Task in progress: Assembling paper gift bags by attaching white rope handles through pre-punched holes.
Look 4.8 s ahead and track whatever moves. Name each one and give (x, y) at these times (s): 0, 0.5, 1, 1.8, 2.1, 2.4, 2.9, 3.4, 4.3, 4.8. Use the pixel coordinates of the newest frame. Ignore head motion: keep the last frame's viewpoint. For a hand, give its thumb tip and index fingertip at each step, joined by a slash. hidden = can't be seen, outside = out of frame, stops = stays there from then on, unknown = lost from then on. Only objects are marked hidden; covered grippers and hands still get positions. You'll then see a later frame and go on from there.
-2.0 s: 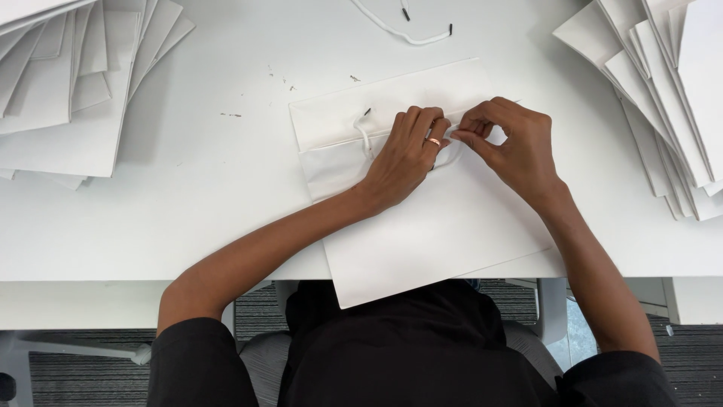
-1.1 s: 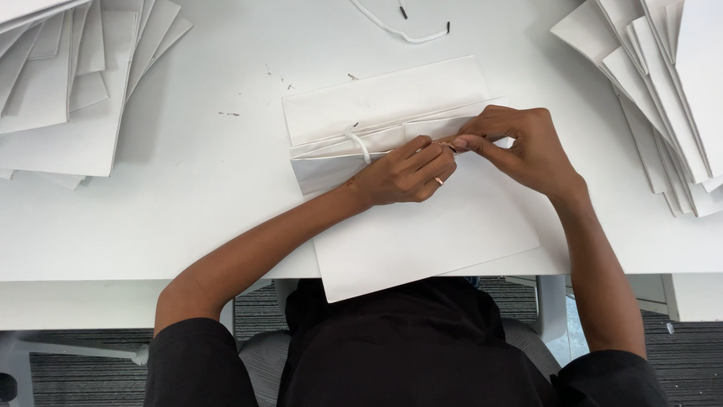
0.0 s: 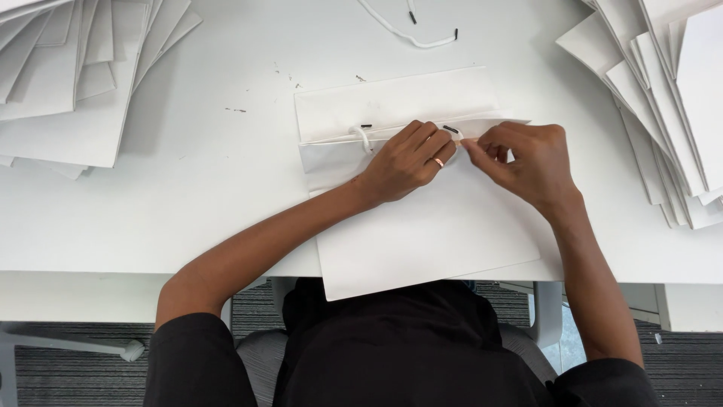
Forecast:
white paper gift bag with round logo: (418, 206) (416, 206) (414, 205) (414, 209) (420, 206) (435, 201) (430, 205) (434, 203) (435, 206) (435, 210)
white rope handle with black tips: (455, 138) (453, 141) (442, 183) (418, 172) (402, 122) (418, 127) (414, 141) (419, 153) (413, 204) (413, 208)
left hand: (441, 151)/(444, 145) (439, 150)/(441, 142) (437, 148)/(443, 141) (353, 149)/(356, 140) (350, 94)/(351, 97) (343, 83)/(371, 81) (408, 124)/(430, 78) (377, 142)/(378, 138) (387, 166)/(400, 122) (384, 163)/(397, 119)
right hand: (469, 142)/(483, 151) (458, 156)/(470, 156) (460, 187)/(466, 188) (479, 162)/(490, 169) (483, 162)/(496, 171) (497, 141)/(505, 139) (417, 144)/(419, 137) (411, 154)/(410, 145) (411, 159)/(410, 149) (407, 165)/(409, 160)

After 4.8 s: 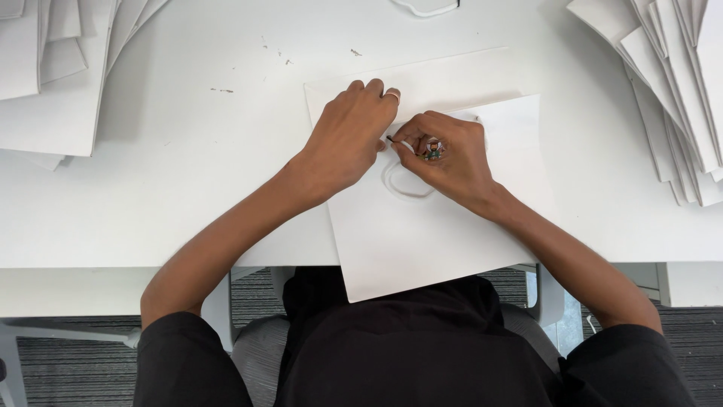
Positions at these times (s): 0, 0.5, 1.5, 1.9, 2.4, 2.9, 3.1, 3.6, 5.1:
white paper gift bag with round logo: (429, 194) (428, 194) (452, 182) stops
white rope handle with black tips: (407, 193) (408, 198) (428, 166) (436, 163) (524, 147) (525, 149) (455, 175) (527, 154) (461, 181)
left hand: (376, 145)/(389, 98) (362, 145)/(386, 113) (399, 127)/(405, 118) (403, 143)/(404, 141) (410, 149)/(404, 148) (409, 139)/(405, 143) (410, 150)/(399, 150) (412, 170)/(398, 160) (412, 165)/(403, 165)
right hand: (400, 147)/(402, 142) (399, 152)/(402, 146) (424, 136)/(424, 123) (427, 143)/(436, 129) (423, 142)/(427, 136) (429, 137)/(435, 137) (430, 153)/(434, 140) (425, 154)/(424, 134) (438, 148)/(460, 133)

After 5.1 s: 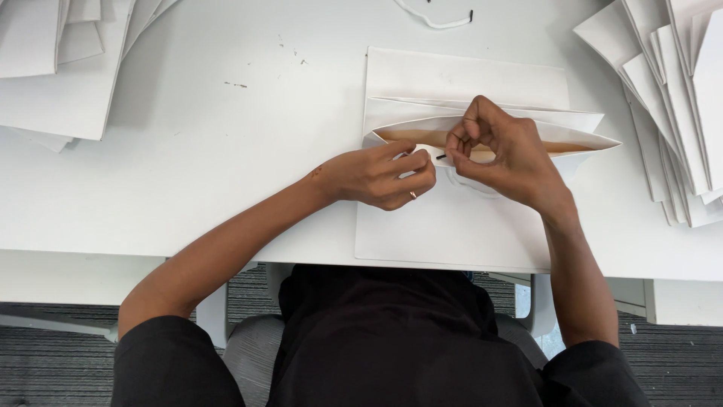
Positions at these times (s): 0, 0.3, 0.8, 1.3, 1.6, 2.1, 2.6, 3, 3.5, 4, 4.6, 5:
white paper gift bag with round logo: (461, 187) (460, 181) (462, 183) (468, 154) (470, 151) (446, 184) (448, 185) (447, 191) (436, 206) (439, 200) (437, 195) (435, 188)
white rope handle with black tips: (474, 190) (473, 190) (475, 189) (507, 172) (504, 170) (518, 152) (528, 149) (529, 154) (519, 165) (518, 158) (446, 131) (426, 135)
left hand: (425, 171)/(417, 171) (422, 165)/(412, 168) (423, 155)/(416, 162) (411, 115)/(417, 111) (410, 115)/(413, 109) (409, 118)/(410, 117) (417, 127)/(422, 120) (419, 105)/(417, 108) (408, 137)/(410, 133) (411, 127)/(406, 111) (419, 123)/(403, 135) (398, 118)/(402, 123)
right hand: (453, 156)/(477, 142) (446, 157)/(445, 144) (442, 156)/(446, 149) (399, 182)/(398, 170) (406, 172)/(403, 160) (431, 137)/(431, 127) (425, 135)/(438, 119) (423, 140)/(429, 122) (421, 154)/(425, 152) (408, 157)/(422, 146) (436, 139)/(446, 133) (426, 147)/(433, 139)

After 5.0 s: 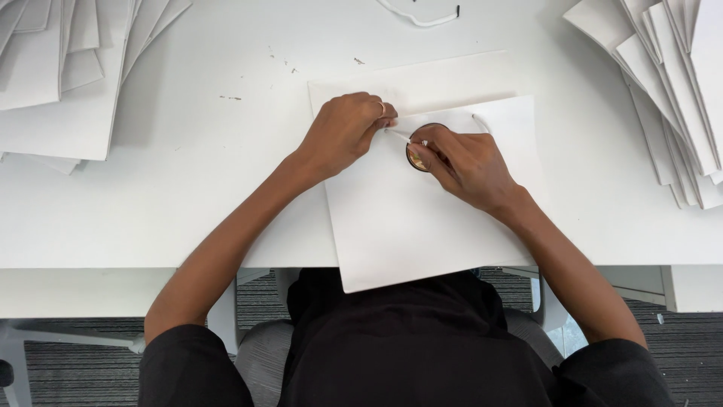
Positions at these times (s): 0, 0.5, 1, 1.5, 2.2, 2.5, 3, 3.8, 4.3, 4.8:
white paper gift bag with round logo: (429, 188) (427, 180) (430, 182) (427, 181) (427, 145) (419, 143) (418, 147) (417, 147) (412, 142) (408, 139)
white rope handle with black tips: (404, 138) (392, 154) stops
white rope handle with black tips: (409, 17) (409, 17) (463, 50) (458, 73) (465, 43) (458, 50) (456, 56) (458, 61) (457, 62) (450, 59)
left hand: (387, 121)/(392, 125) (403, 53)/(397, 49) (440, 33)/(455, 14) (455, 97)/(469, 61) (469, 168)/(468, 163) (459, 148)/(484, 129) (466, 161)/(479, 147) (473, 164)/(473, 157) (466, 153)/(462, 151) (452, 147)/(471, 133)
right hand: (415, 148)/(422, 139) (488, 97)/(490, 98) (489, 38)/(479, 28) (487, 40)/(484, 36) (516, 42)/(534, 37) (488, 89)/(487, 80) (477, 119)/(476, 112) (478, 132)/(471, 127) (485, 139)/(475, 122) (473, 111)/(469, 104)

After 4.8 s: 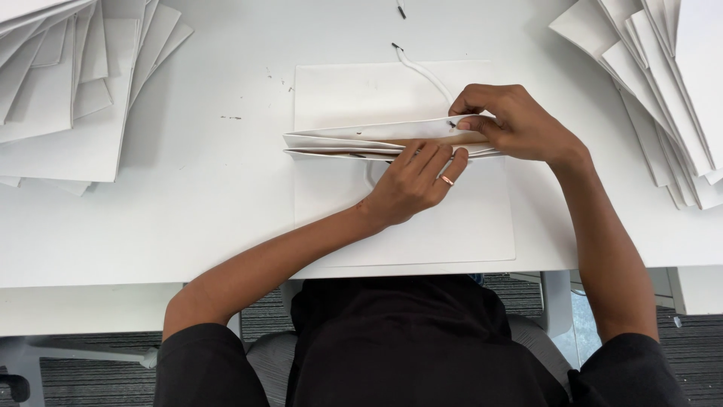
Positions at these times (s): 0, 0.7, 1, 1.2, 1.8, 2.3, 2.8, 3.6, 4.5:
white paper gift bag with round logo: (398, 154) (395, 149) (394, 149) (394, 152) (406, 156) (403, 157) (411, 195) (424, 176) (450, 159)
white rope handle with black tips: (432, 77) (432, 77) (432, 75) (431, 75) (453, 88) (461, 97) (478, 117) (469, 103) (417, 122)
left hand: (441, 159)/(457, 145) (441, 153)/(453, 140) (446, 154)/(454, 143) (447, 155)/(455, 143) (458, 166)/(457, 162) (455, 157)/(456, 157) (441, 152)/(439, 131) (377, 145)/(368, 137) (389, 152)/(396, 142)
right hand: (458, 123)/(454, 117) (463, 132)/(453, 129) (475, 122)/(457, 124) (465, 120)/(455, 115) (478, 92)/(483, 100) (418, 57)/(418, 50) (429, 62)/(433, 54) (438, 71)/(431, 66) (424, 119)/(414, 119)

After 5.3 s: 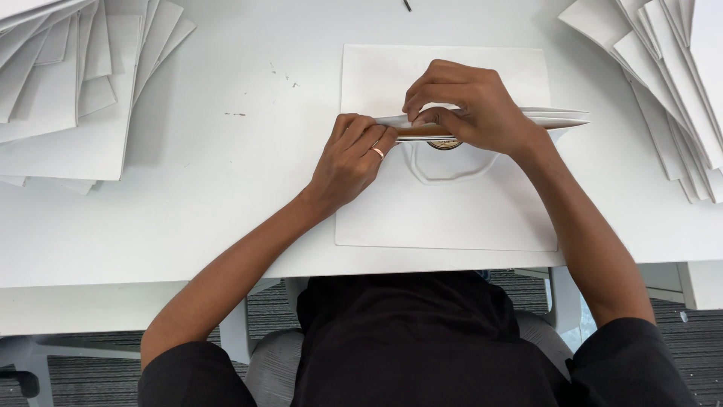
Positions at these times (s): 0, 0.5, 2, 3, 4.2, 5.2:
white paper gift bag with round logo: (447, 154) (451, 151) (419, 194) (415, 206) outside outside
white rope handle with black tips: (450, 177) (450, 177) (399, 195) (418, 107) hidden hidden
white rope handle with black tips: (410, 120) (412, 117) (444, 141) (431, 83) hidden hidden
left hand: (392, 142)/(392, 132) (387, 143)/(395, 129) (371, 124)/(362, 125) (375, 127)/(357, 137) outside (493, 22)/outside
right hand: (422, 114)/(412, 114) (415, 108)/(421, 116) (395, 205)/(413, 197) (441, 83)/(451, 55) unknown

